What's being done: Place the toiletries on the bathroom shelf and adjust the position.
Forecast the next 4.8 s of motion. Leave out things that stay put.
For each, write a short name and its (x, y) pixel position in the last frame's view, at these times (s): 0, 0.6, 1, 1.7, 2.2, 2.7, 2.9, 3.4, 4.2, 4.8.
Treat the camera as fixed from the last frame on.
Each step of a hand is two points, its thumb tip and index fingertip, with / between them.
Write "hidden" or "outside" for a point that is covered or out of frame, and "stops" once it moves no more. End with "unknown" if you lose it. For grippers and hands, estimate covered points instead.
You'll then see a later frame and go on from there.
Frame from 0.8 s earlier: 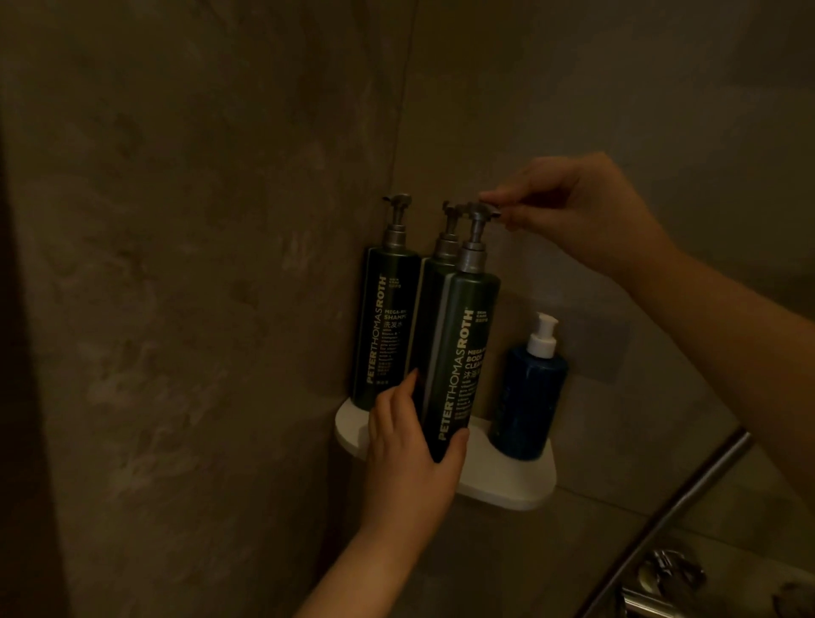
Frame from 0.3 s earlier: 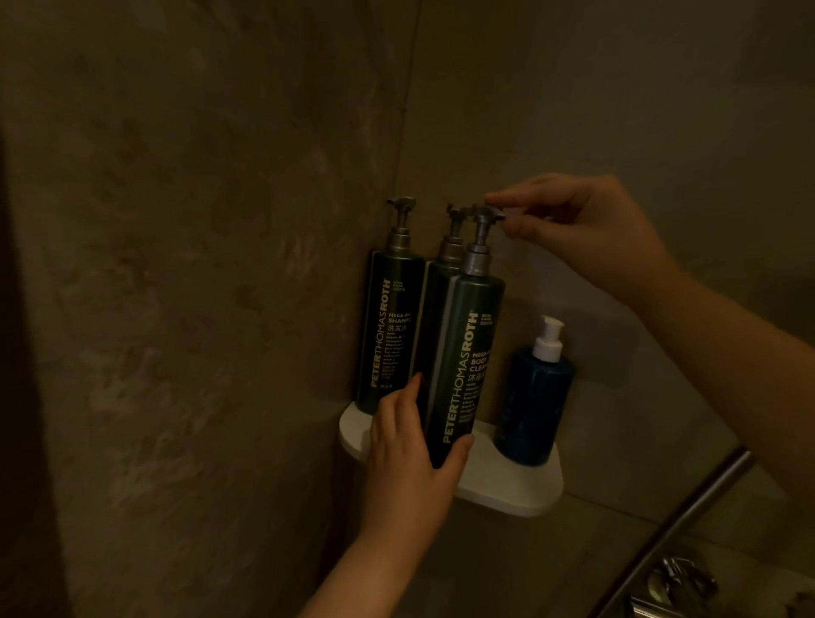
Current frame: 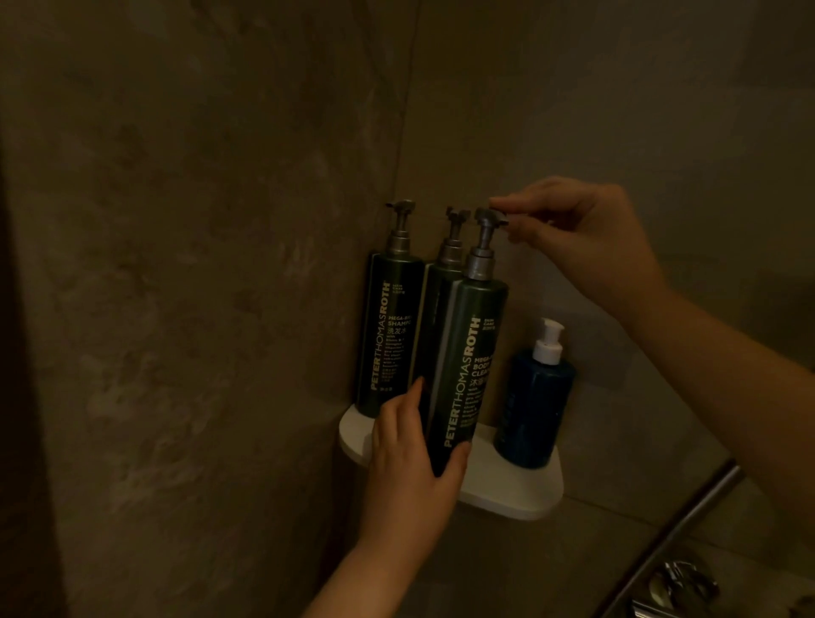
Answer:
tall dark green body cleanser pump bottle: (469, 350) (467, 350) (467, 351) (498, 343) (498, 338) (500, 337) stops
small blue bottle with white pump: (535, 401) (535, 401) (535, 401) (535, 401) (535, 401) (535, 401) (535, 401) (539, 402) (535, 432) (519, 424)
left hand: (471, 442)/(423, 369) (472, 439)/(421, 369) (469, 455)/(429, 383) (483, 448)/(466, 373) (474, 429)/(464, 358) (475, 431)/(464, 365) (497, 448)/(492, 387) (521, 473)/(514, 412) (547, 480)/(506, 399) (546, 470)/(486, 396)
right hand: (503, 224)/(493, 189) (498, 221)/(489, 191) (497, 276)/(502, 249) (518, 298)/(521, 282) (518, 298)/(522, 281) (528, 289)/(531, 271) (554, 316)/(540, 311) (552, 334)/(544, 330) (560, 353)/(535, 341) (541, 352)/(524, 337)

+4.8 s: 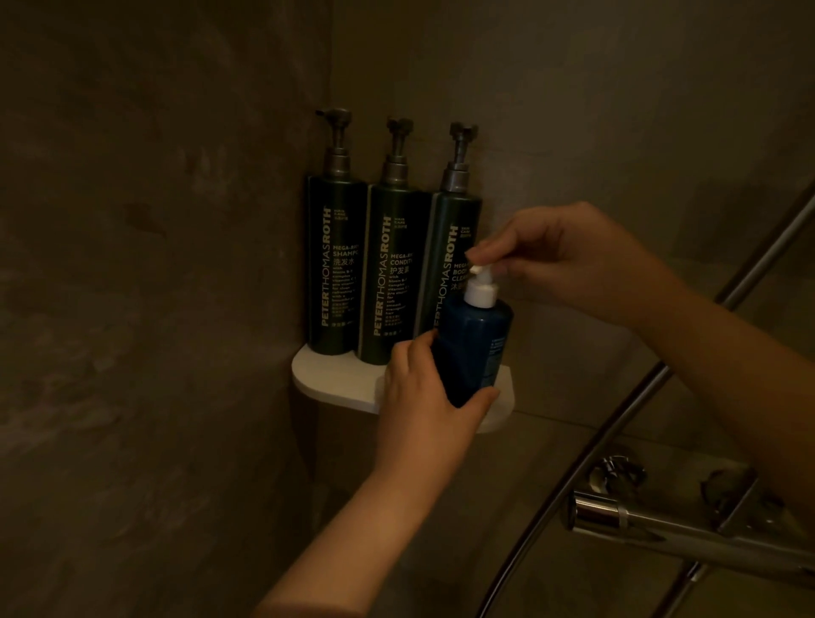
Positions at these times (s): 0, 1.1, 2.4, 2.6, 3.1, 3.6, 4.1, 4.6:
small blue bottle with white pump: (471, 347) (456, 346) (455, 347) (459, 346) (491, 340) (493, 323) stops
left hand: (497, 387)/(439, 322) (483, 396)/(426, 326) (465, 403)/(424, 330) (458, 402)/(434, 342) (482, 395)/(470, 339) (499, 388)/(480, 326) (497, 399)/(479, 333) (462, 445)/(455, 396)
right hand: (490, 270)/(471, 254) (477, 275)/(463, 259) (491, 354)/(495, 307) (475, 388)/(492, 324) (497, 377)/(526, 323) (491, 369)/(516, 327) (489, 368)/(495, 355) (485, 445)/(482, 412)

